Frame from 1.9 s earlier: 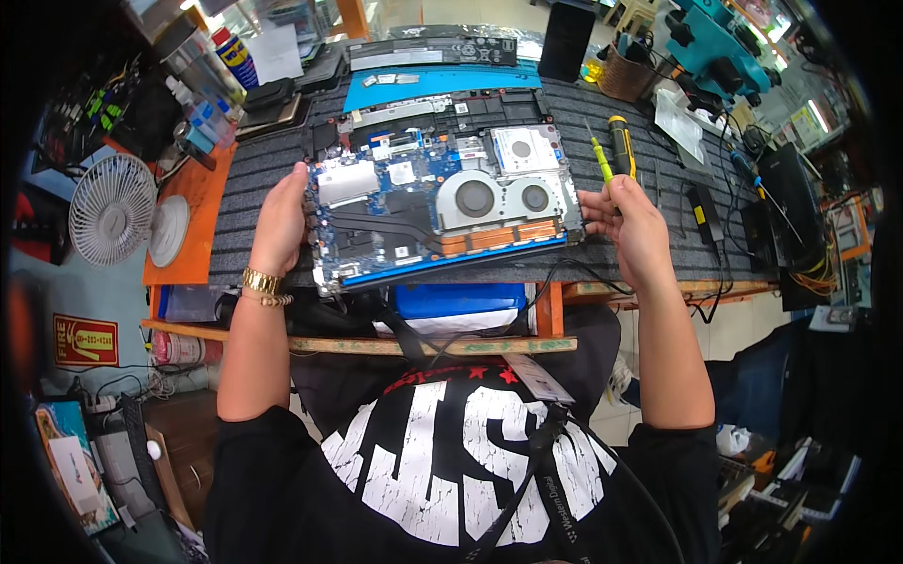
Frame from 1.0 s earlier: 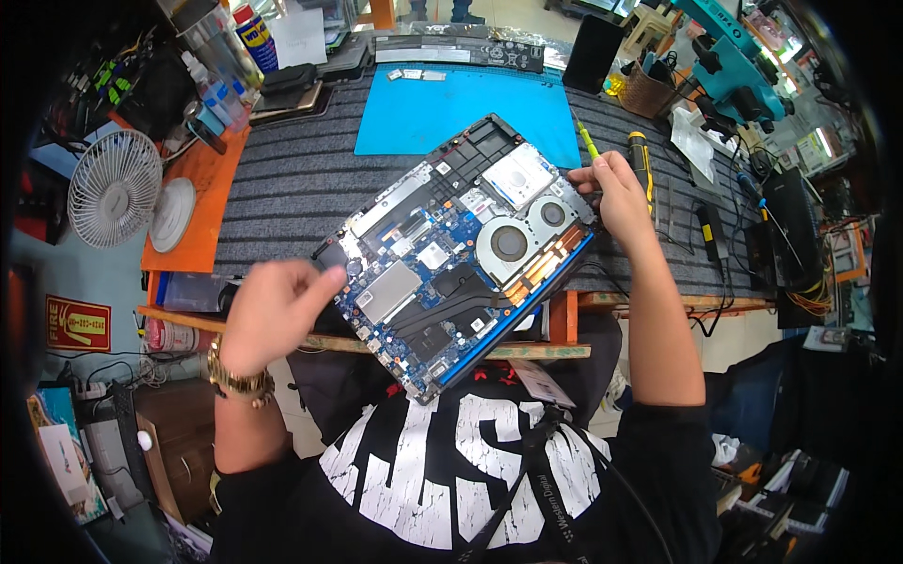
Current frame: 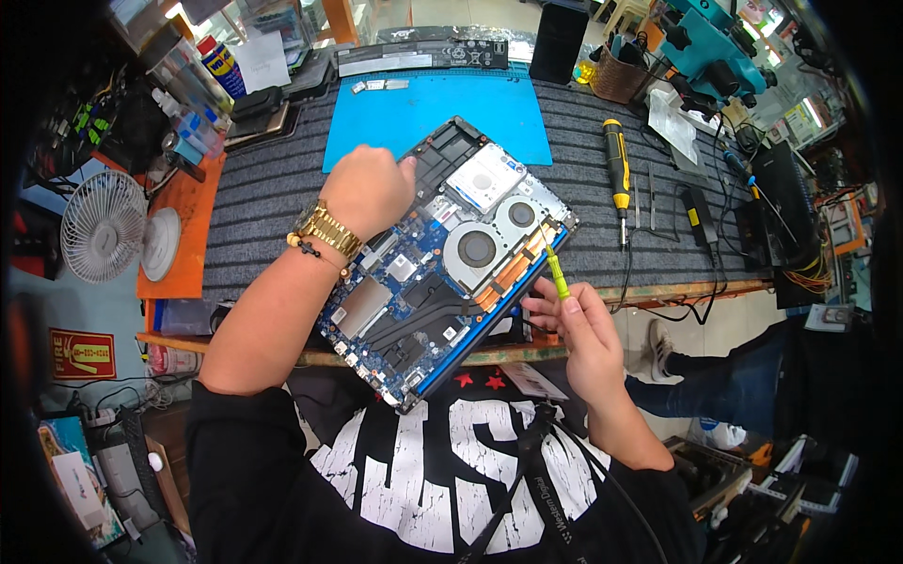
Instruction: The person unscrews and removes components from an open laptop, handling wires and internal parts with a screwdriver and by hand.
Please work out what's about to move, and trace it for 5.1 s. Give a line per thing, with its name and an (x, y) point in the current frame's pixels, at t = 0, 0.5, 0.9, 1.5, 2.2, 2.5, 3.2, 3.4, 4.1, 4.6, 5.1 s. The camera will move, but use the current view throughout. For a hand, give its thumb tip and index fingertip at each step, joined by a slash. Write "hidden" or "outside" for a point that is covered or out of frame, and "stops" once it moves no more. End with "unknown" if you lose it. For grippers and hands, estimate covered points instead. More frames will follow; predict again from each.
open laptop with exposed motherboard: (435, 262) (426, 248) (414, 235) (359, 214) (332, 122) (342, 107) (277, 150) (312, 164) (307, 194) (306, 196) (310, 202)
small lime-green screwdriver: (557, 274) (564, 264) (574, 237) (537, 133) outside outside hidden outside hidden outside hidden
silver laptop hard drive: (484, 178) (483, 169) (473, 154) (378, 83) (309, 5) (331, 8) outside (313, 26) (321, 40) (315, 46) (329, 48)
left hand: (413, 163)/(385, 183) (404, 117)/(396, 144) (396, 115)/(416, 121) (309, 95)/(323, 82) (233, 100)/(211, 86) (233, 126)/(190, 88) unknown
right hand: (569, 299)/(548, 298) (578, 286)/(558, 292) (583, 263)/(566, 269) (550, 155)/(523, 162) outside (582, 7)/(556, 11) unknown

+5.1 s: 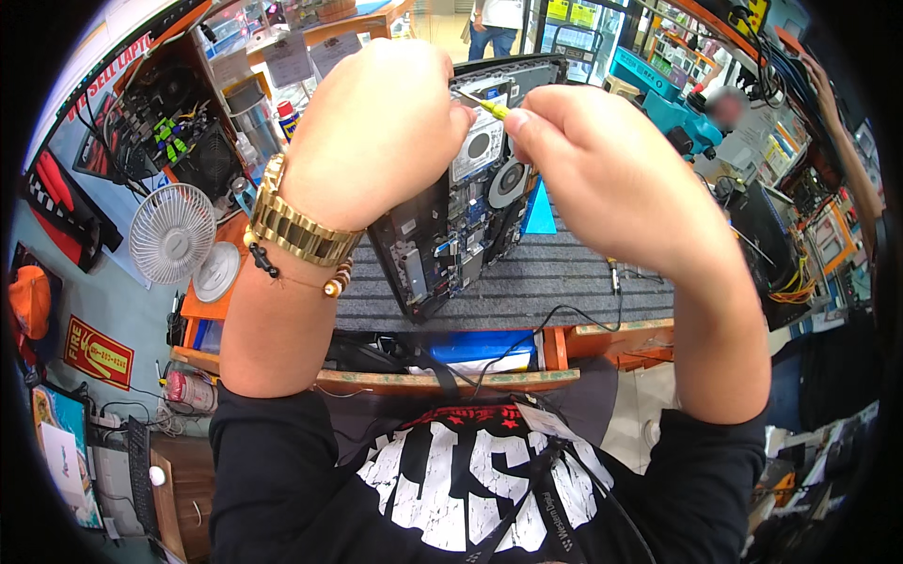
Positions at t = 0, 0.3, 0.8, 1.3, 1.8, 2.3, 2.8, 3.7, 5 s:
open laptop with exposed motherboard: (463, 193) (467, 189) (468, 198) (467, 196) (467, 196) (465, 198) (465, 197) (453, 194) (442, 205)
silver laptop hard drive: (478, 142) (481, 142) (479, 148) (481, 145) (482, 145) (481, 147) (480, 147) (462, 161) (469, 148)
left hand: (463, 110)/(431, 88) (464, 112)/(433, 85) (464, 110)/(438, 83) (468, 106)/(436, 92) (462, 108)/(434, 91) (464, 107)/(434, 93) (461, 107)/(432, 93) (442, 106)/(424, 102) (454, 119)/(433, 99)
right hand: (518, 121)/(540, 151) (498, 123)/(534, 166) (535, 149)/(542, 155) (504, 114)/(545, 124) (503, 111)/(536, 117) (504, 117)/(533, 119) (499, 117)/(532, 118) (488, 109)/(469, 98) (448, 82)/(474, 93)

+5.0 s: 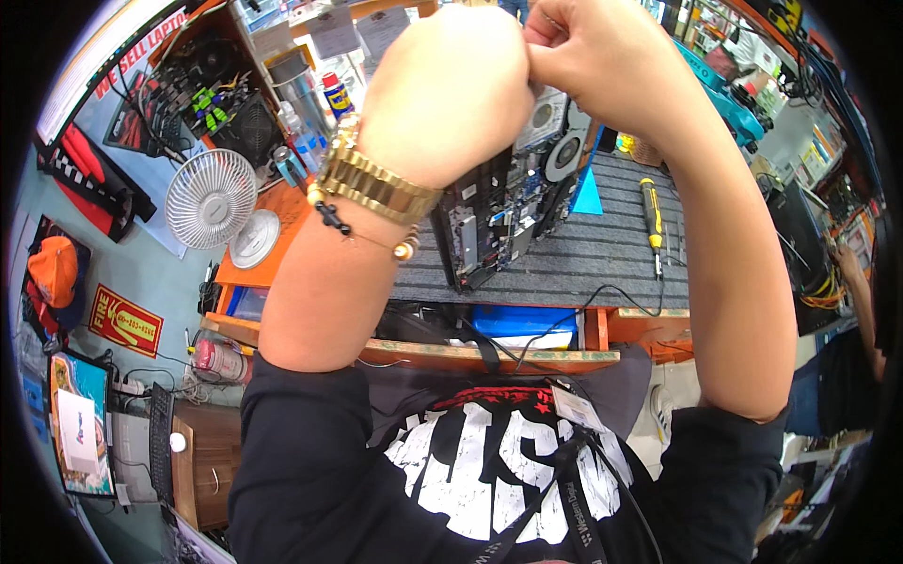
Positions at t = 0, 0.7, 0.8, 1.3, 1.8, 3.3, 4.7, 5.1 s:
open laptop with exposed motherboard: (515, 166) (528, 165) (529, 164) (530, 162) (530, 165) (548, 133) (528, 117) (516, 137)
small lime-green screwdriver: hidden hidden hidden (589, 42) hidden hidden hidden (664, 98)
silver laptop hard drive: (543, 114) (546, 115) (546, 114) (549, 111) (547, 116) (527, 91) (500, 95) (504, 100)
left hand: (530, 85)/(509, 65) (524, 78)/(506, 54) (522, 76)/(504, 54) (537, 75)/(513, 42) (531, 79)/(510, 51) (513, 60)/(485, 50) (476, 67)/(453, 54) (476, 76)/(447, 58)
right hand: (530, 49)/(552, 62) (527, 49)/(548, 62) (526, 47)/(552, 59) (544, 49)/(546, 44) (550, 70)/(549, 61) (641, 123)/(641, 124) (602, 113)/(590, 109) (664, 108)/(648, 99)

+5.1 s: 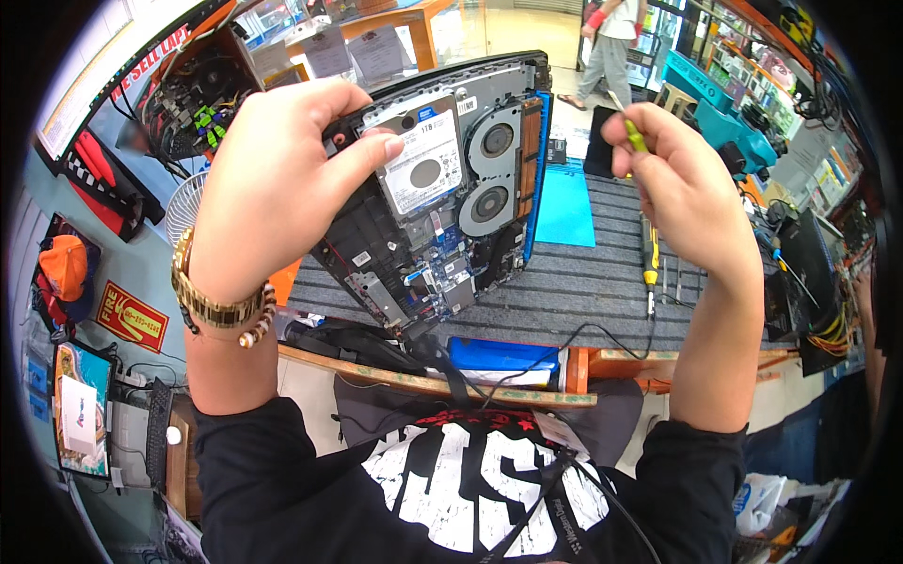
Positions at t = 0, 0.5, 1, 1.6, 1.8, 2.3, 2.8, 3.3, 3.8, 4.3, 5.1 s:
open laptop with exposed motherboard: (435, 204) (406, 239) (391, 247) (382, 256) stops
small lime-green screwdriver: (635, 137) (425, 160) (347, 169) (309, 180) (315, 188) (288, 199) (269, 215) (268, 217) (286, 218) (285, 207) hidden
silver laptop hard drive: (422, 164) (406, 183) (396, 194) (392, 201) (395, 204) (398, 202) (392, 208) stops
left hand: (386, 142)/(361, 122) (405, 133)/(361, 113) (393, 139)/(365, 114) (396, 144)/(373, 109) (397, 144)/(382, 103) (394, 144)/(374, 110) (390, 148)/(371, 115) (388, 151)/(372, 119) (387, 151)/(370, 117) (389, 152)/(370, 121) (380, 146)/(384, 74)
right hand: (634, 150)/(617, 137) (488, 146)/(526, 156) (460, 143)/(498, 140) (435, 142)/(491, 159) (448, 142)/(489, 161) (475, 146)/(485, 142) (429, 142)/(475, 145) (434, 144)/(482, 141) (432, 145)/(483, 147) (430, 143)/(486, 142) (439, 100)/(446, 99)

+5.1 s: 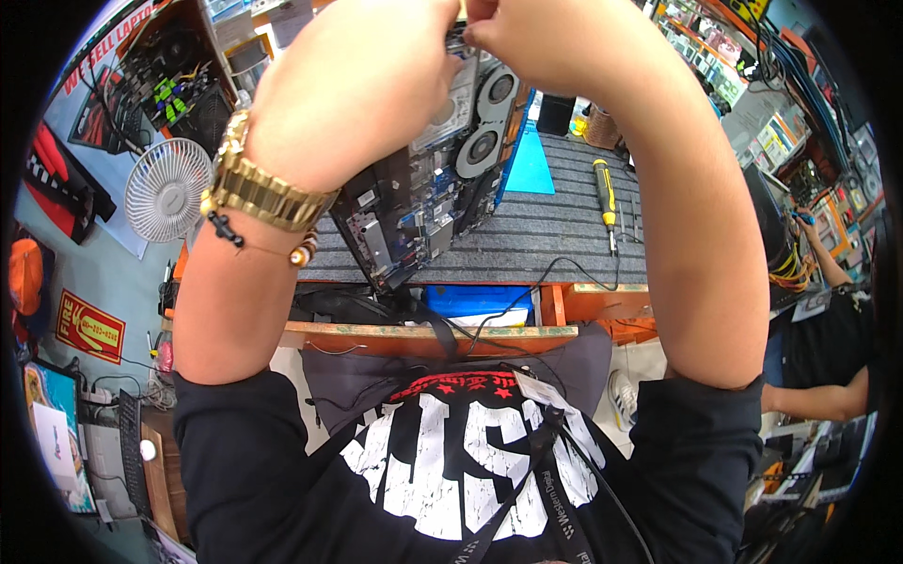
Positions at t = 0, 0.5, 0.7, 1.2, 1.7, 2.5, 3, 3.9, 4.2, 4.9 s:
open laptop with exposed motherboard: (430, 158) (444, 142) (462, 127) (486, 95) (488, 104) (450, 150) (429, 156) (483, 206) (483, 220) (470, 247)
silver laptop hard drive: (449, 110) (440, 99) (462, 89) (525, 63) (541, 71) (445, 101) (422, 97) (526, 151) (532, 172) (536, 213)
left hand: (447, 51)/outside (459, 46)/(443, 20) (480, 48)/(462, 25) (476, 32)/(470, 14) (468, 37)/(459, 19) (468, 65)/(420, 42) (419, 82)/(360, 60) (547, 130)/(541, 101) (557, 155)/(548, 131) (387, 245)/(365, 245)
right hand: (494, 25)/(490, 29) (564, 23)/(567, 25) (577, 72)/(583, 73) (497, 119)/(496, 116) (523, 113)/(523, 111) (560, 107)/(541, 94) (533, 72)/(501, 76) (594, 201)/(557, 178) (588, 217)/(554, 195) (586, 245)/(547, 236)

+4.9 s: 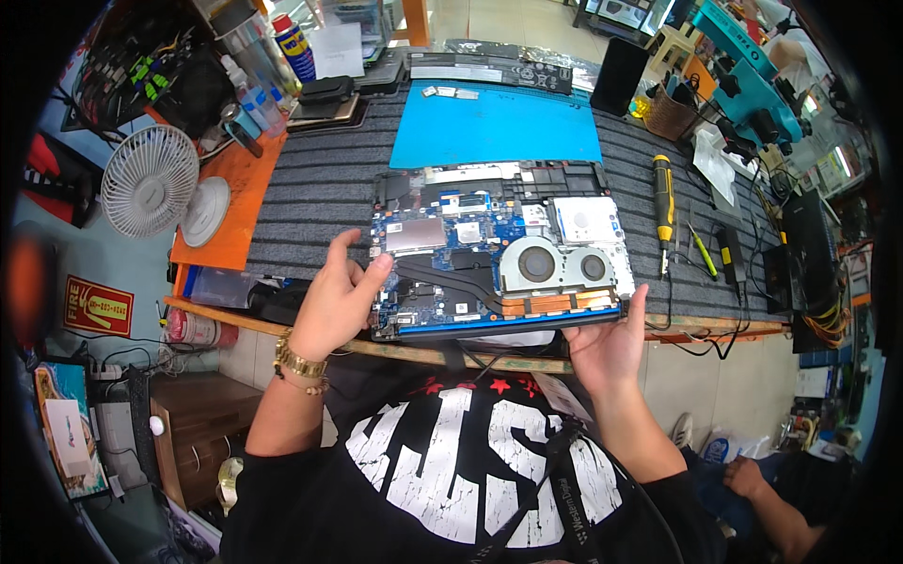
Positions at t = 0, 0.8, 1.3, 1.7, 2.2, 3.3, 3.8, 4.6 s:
open laptop with exposed motherboard: (498, 251) (489, 227) stops
silver laptop hard drive: (586, 220) (570, 219) (575, 215) (576, 217) (574, 213) (586, 198) (521, 91) (508, 96)
left hand: (386, 260)/(363, 248) (398, 218)/(368, 209) (451, 174)/(432, 173) (477, 192)/(473, 182) (478, 193)/(471, 183) (477, 190)/(469, 182) (468, 187)/(459, 182) (464, 189)/(455, 184)
right hand: (645, 283)/(597, 262) (627, 294)/(547, 306) (604, 246)/(612, 227) (603, 248)/(611, 229) (603, 233)/(608, 224) (619, 208)/(615, 200) (548, 98)/(550, 96) (511, 114)/(539, 92)

